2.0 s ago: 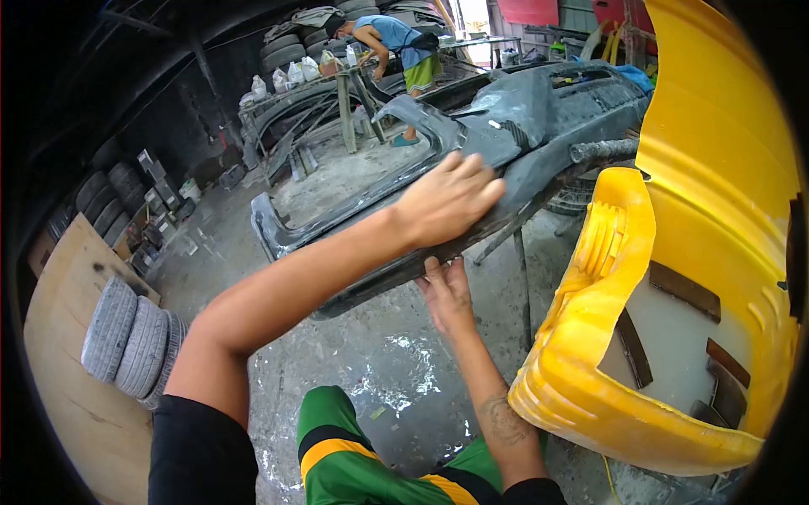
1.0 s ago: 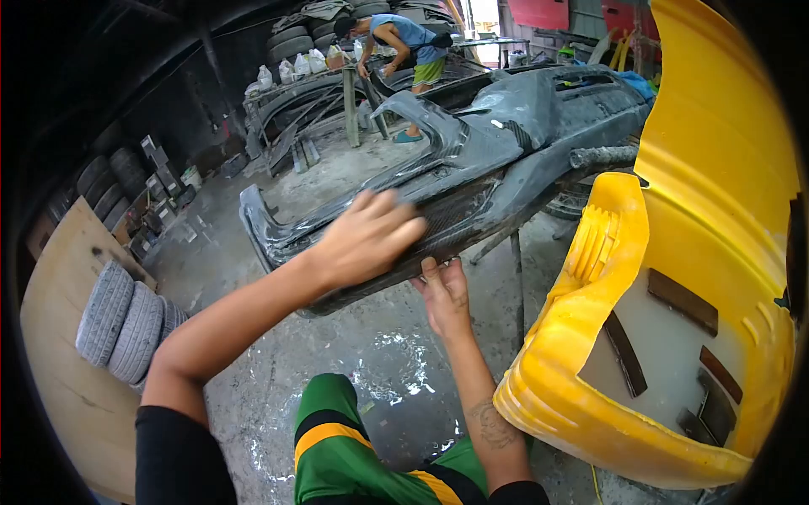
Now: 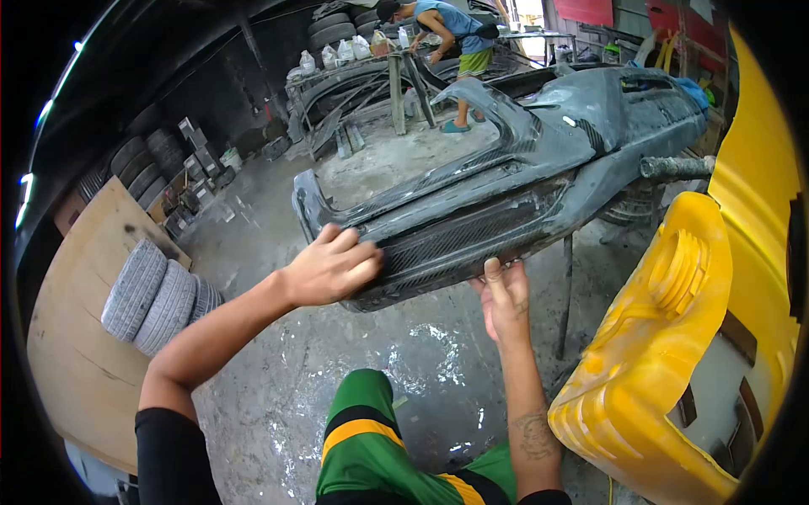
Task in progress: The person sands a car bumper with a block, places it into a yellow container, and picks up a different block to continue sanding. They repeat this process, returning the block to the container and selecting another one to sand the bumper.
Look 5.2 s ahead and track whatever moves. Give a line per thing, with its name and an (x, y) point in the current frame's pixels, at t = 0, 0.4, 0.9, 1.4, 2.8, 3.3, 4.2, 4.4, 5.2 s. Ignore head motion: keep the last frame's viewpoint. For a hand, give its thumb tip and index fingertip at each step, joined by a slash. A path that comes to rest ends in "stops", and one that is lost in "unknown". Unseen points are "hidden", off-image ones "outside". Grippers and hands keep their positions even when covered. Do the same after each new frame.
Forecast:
left hand: (370, 269)/(380, 257) (381, 267)/(387, 254) (403, 260)/(410, 246) (439, 256)/(451, 243) (484, 248)/(494, 232) (512, 236)/(517, 220) (528, 234)/(533, 221) (452, 254)/(457, 239) (483, 252)/(493, 236)

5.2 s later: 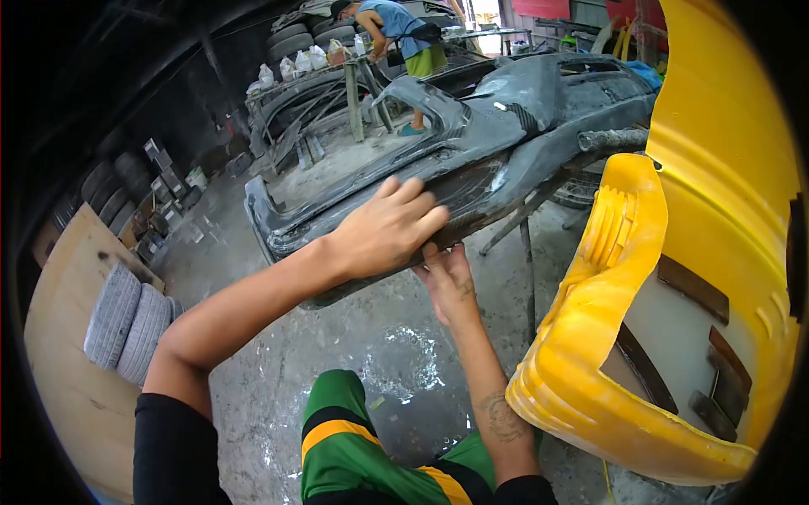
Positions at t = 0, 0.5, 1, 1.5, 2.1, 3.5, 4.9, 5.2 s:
small light gray sanding block: hidden hidden hidden hidden hidden hidden (380, 367) (396, 240)
dark gray sandpaper piece: hidden hidden hidden hidden hidden hidden (445, 327) (421, 280)
left hand: (422, 238)/(429, 221) (423, 240)/(428, 222) (406, 244)/(409, 231) (383, 248)/(386, 235) (345, 246)/(345, 235) (488, 202)/(494, 187) (380, 351)/(385, 352) (391, 252)/(395, 216)
right hand: (428, 240)/(435, 225) (427, 244)/(437, 225) (430, 243)/(436, 229) (430, 241)/(434, 226) (428, 241)/(432, 227) (427, 247)/(434, 231) (453, 316)/(450, 310) (424, 275)/(430, 265)

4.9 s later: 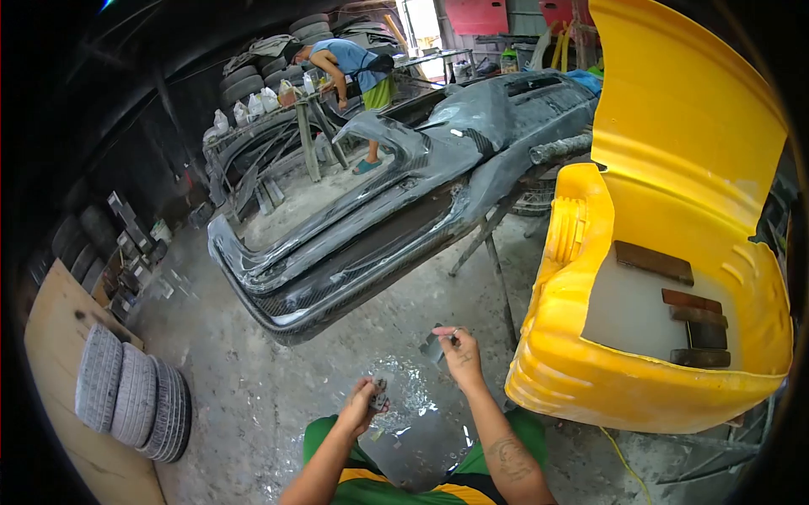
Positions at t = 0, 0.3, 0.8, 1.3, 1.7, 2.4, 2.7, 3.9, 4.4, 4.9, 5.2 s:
small light gray sanding block: (378, 394) (388, 268) (315, 296) (266, 316) (367, 392) (405, 395) (388, 385) (371, 375) (378, 384) (379, 398) (379, 399)
dark gray sandpaper piece: (434, 346) (405, 305) (383, 298) (381, 300) (409, 320) (423, 364) (403, 367) (383, 381) (389, 383) (385, 386) (382, 388)
left hand: (375, 379)/(380, 379) (384, 280)/(385, 247) (421, 232)/(437, 225) (260, 347)/(265, 339) (369, 400)/(356, 389) (407, 404)/(398, 394) (390, 387)/(386, 369) (373, 373)/(377, 364) (379, 373)/(385, 363) (372, 374)/(386, 367) (374, 381)/(392, 371)
right hand: (438, 334)/(435, 329) (408, 299)/(410, 290) (383, 283)/(382, 263) (382, 283)/(383, 265) (411, 307)/(411, 307) (425, 361)/(419, 344) (403, 365)/(406, 347) (392, 378)/(392, 370) (391, 374)/(397, 361) (388, 378)/(400, 357) (389, 381)/(412, 351)

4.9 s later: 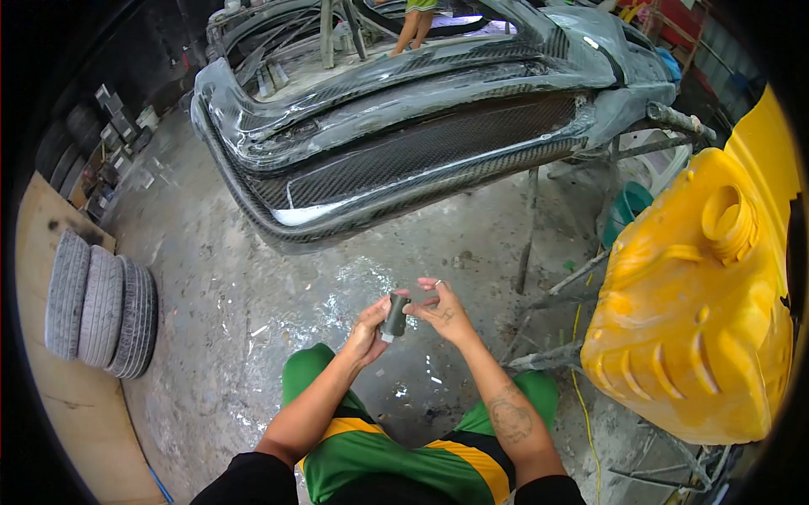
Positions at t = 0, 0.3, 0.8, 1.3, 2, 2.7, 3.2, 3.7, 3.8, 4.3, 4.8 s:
small light gray sanding block: (389, 331) (393, 334) (746, 264) (742, 347) (740, 80) hidden hidden hidden hidden hidden hidden
dark gray sandpaper piece: (397, 316) (398, 321) (747, 259) (741, 347) (732, 66) hidden hidden hidden hidden hidden hidden
left hand: (386, 300)/(402, 292) (392, 310)/(412, 300) (765, 348)/(709, 50) (737, 356)/(741, 343) (746, 103)/(720, 55) (522, 165)/(562, 116) (527, 168)/(553, 140) (550, 146)/(593, 119) (535, 170)/(583, 136) (553, 137)/(587, 104) (498, 147)/(531, 119)
right hand: (403, 307)/(418, 280) (405, 311)/(431, 275) (410, 337)/(419, 311) (416, 319)/(428, 299) (411, 304)/(421, 285) (502, 170)/(490, 149) (491, 171)/(484, 155) (487, 167)/(481, 156) (492, 167)/(484, 155) (570, 157)/(534, 130) (568, 133)/(531, 120)

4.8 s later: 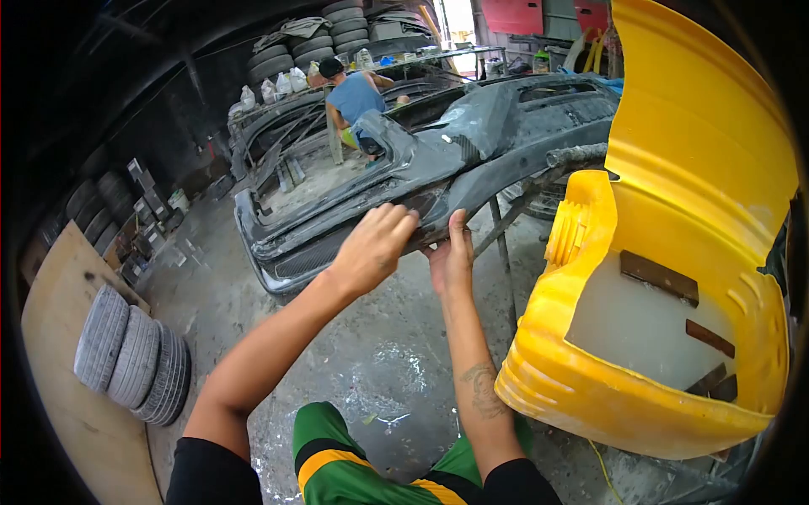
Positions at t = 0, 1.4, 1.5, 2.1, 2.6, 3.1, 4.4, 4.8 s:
left hand: (402, 237)/(417, 213) (438, 211)/(443, 194) (431, 217)/(435, 200) (399, 233)/(413, 216) (405, 225)/(413, 206) (423, 219)/(433, 199) (383, 239)/(398, 217) (409, 225)/(427, 205)

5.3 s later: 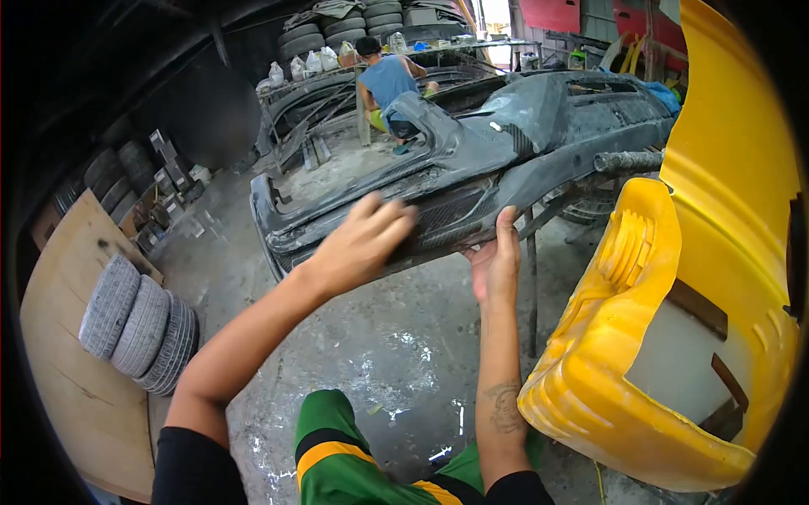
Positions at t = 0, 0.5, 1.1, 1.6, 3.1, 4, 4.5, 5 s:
left hand: (388, 240)/(412, 213) (407, 243)/(431, 221) (449, 228)/(475, 202) (426, 230)/(447, 205) (462, 212)/(484, 188) (396, 249)/(420, 223) (375, 252)/(400, 227) (430, 238)/(455, 211)

